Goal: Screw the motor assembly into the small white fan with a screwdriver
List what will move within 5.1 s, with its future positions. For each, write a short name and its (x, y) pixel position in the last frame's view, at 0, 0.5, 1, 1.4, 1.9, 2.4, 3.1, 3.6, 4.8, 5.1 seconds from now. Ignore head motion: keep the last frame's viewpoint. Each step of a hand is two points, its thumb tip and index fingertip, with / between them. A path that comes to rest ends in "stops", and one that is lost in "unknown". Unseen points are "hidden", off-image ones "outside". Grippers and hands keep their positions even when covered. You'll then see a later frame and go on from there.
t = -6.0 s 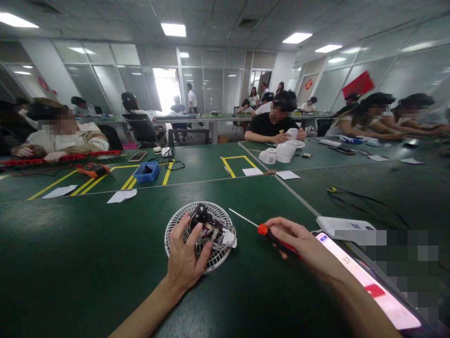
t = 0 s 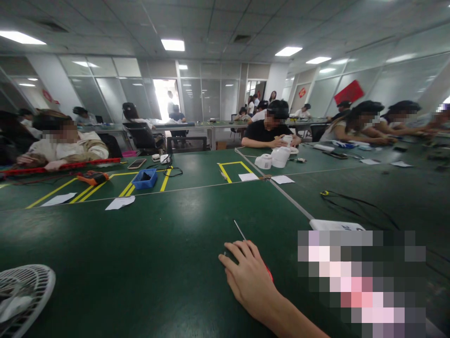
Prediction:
small white fan grille with black motor assembly: (18, 300) (85, 273) (132, 254) (159, 242) (186, 238) (194, 241) stops
right hand: (226, 269)/(217, 258) (228, 265)/(219, 259) (228, 267)/(218, 260) (228, 269)/(216, 254) (227, 263)/(222, 264) (227, 259)/(225, 261) (233, 260)/(233, 266) (228, 277)/(224, 282) (222, 274)/(216, 284) (227, 265)/(223, 278)

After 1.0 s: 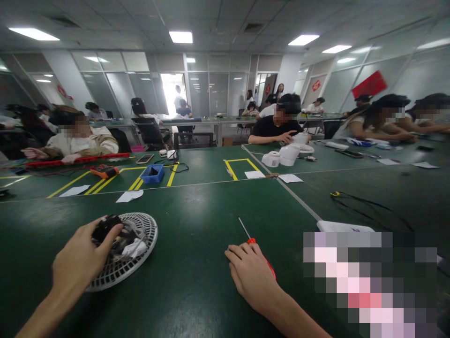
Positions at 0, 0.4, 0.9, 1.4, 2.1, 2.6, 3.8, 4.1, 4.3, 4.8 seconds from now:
small white fan grille with black motor assembly: (142, 245) (167, 236) (192, 233) (200, 236) stops
right hand: (232, 263)/(223, 256) (232, 265)/(221, 250) (232, 259)/(226, 260) (232, 255)/(230, 256) (237, 256)/(237, 262) (232, 272)/(228, 277) (226, 269)/(220, 279) (231, 261)/(228, 273) (237, 256)/(233, 265) (238, 259)/(231, 251)

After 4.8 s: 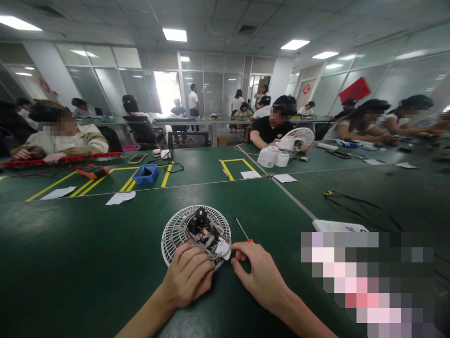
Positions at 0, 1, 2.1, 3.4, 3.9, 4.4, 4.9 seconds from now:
red and black screwdriver: (252, 247) (263, 238) (253, 267) (245, 268) (249, 267) (251, 272) (262, 258)
left hand: (208, 265)/(213, 264) (198, 256)/(202, 254) (192, 253)/(196, 251) (184, 254)/(192, 253) (186, 257)/(194, 254) (189, 258)/(196, 256) (199, 255)/(184, 233)
right hand: (235, 260)/(228, 253) (264, 239)/(261, 235) (252, 271)/(253, 263) (245, 284)/(246, 266) (249, 281)/(249, 265) (250, 268)/(246, 271) (258, 252)/(255, 264)

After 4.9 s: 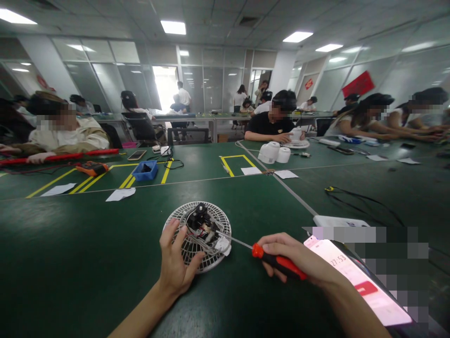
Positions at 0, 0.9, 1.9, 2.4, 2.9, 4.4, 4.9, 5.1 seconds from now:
left hand: (199, 251)/(184, 229) (197, 239)/(180, 214) (197, 237)/(176, 211) (202, 225)/(186, 208) (204, 230)/(181, 207) (204, 230)/(189, 217) stops
right hand: (259, 247)/(256, 259) (257, 243)/(259, 257) (256, 243)/(257, 257) (255, 267)/(253, 254) (256, 256)/(256, 258) (256, 240)/(252, 244) (255, 242)/(253, 249) (261, 245)/(253, 250)

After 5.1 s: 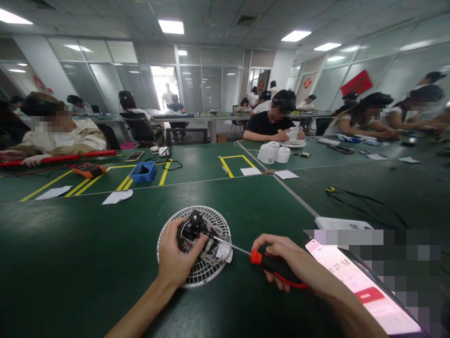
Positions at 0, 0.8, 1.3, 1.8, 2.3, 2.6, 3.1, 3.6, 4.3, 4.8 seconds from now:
red and black screwdriver: (260, 260) (261, 254) (262, 251) (262, 256) (263, 251) (262, 253) (261, 257) (261, 260) stops
right hand: (263, 250)/(255, 255) (260, 241)/(257, 243) (260, 255)/(260, 242) (262, 241)/(251, 237) (265, 265)/(258, 240) (262, 260)/(257, 242) (258, 265)/(253, 251) (258, 276)/(253, 243) (259, 280)/(255, 253) (255, 282)/(253, 251)

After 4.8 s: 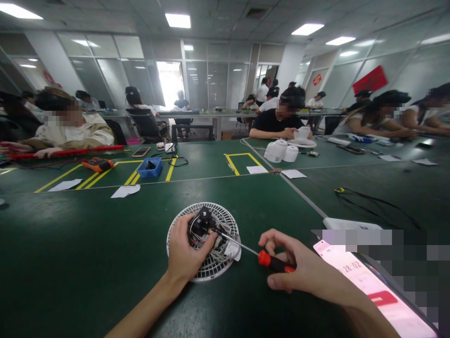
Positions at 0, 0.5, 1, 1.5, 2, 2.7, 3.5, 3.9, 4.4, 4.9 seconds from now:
red and black screwdriver: (269, 261) (269, 263) (270, 263) (268, 261) (268, 262) (267, 263) (269, 258) (266, 240) (260, 235) (259, 238)
left hand: (212, 232)/(198, 217) (212, 232)/(198, 216) (212, 231)/(198, 216) (213, 232)/(198, 216) (212, 231)/(199, 216) (212, 232)/(197, 216) (212, 231)/(198, 216) (210, 228)/(193, 216) (206, 226)/(189, 215) (205, 226)/(189, 215)
right hand: (264, 280)/(260, 249) (262, 275)/(258, 243) (262, 262)/(260, 245) (260, 261)/(263, 255) (259, 255)/(262, 267) (260, 253)/(262, 265) (267, 256)/(261, 233) (276, 237)/(275, 229) (269, 234)/(271, 223) (271, 222)/(264, 232)

